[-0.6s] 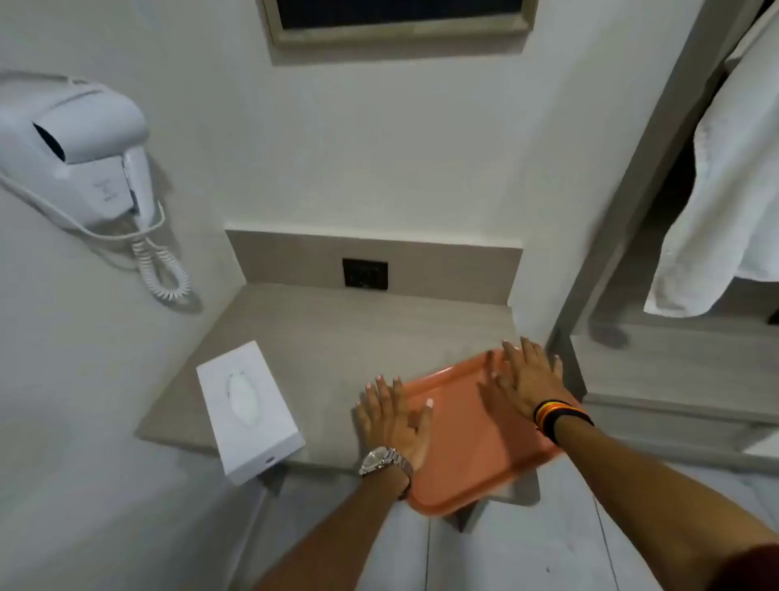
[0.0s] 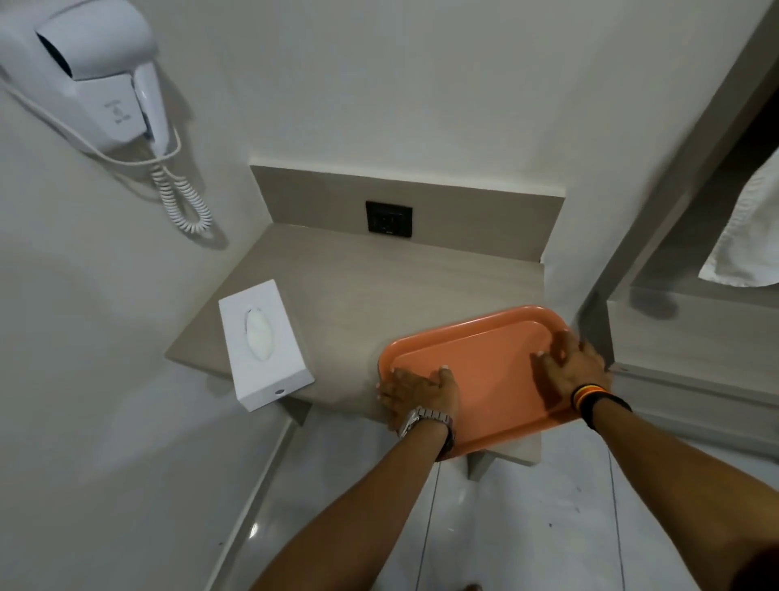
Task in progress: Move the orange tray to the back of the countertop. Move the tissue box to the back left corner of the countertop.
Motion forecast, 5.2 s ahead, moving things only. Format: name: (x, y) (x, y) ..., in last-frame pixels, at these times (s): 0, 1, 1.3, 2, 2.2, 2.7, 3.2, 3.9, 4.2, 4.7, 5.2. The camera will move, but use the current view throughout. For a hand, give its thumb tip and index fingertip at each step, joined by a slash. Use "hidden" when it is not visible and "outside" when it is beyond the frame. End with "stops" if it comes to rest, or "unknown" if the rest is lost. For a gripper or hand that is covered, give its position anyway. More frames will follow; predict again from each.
orange tray: (482, 379) (408, 287) (409, 285) (408, 282) (412, 276) (419, 278) stops
white tissue box: (262, 340) (262, 340) (262, 340) (262, 340) (262, 340) (262, 340) (271, 340) (264, 329) (261, 283) (265, 250) (257, 244)
left hand: (443, 368)/(391, 371) (353, 251)/(332, 243) (352, 256)/(338, 244) (375, 328)/(359, 302) (378, 320)/(365, 295) (341, 297)/(323, 271) (226, 335)/(196, 331) (231, 324)/(238, 333) (229, 274)/(233, 281) (241, 241)/(244, 246) (260, 282)/(252, 262)
right hand: (538, 354)/(561, 338) (462, 279)/(488, 279) (462, 278)/(485, 278) (411, 354)/(430, 320) (414, 345)/(434, 311) (373, 311)/(389, 281) (264, 332)/(279, 316) (261, 322)/(274, 315) (254, 279)/(273, 276) (259, 247)/(276, 250) (270, 302)/(280, 277)

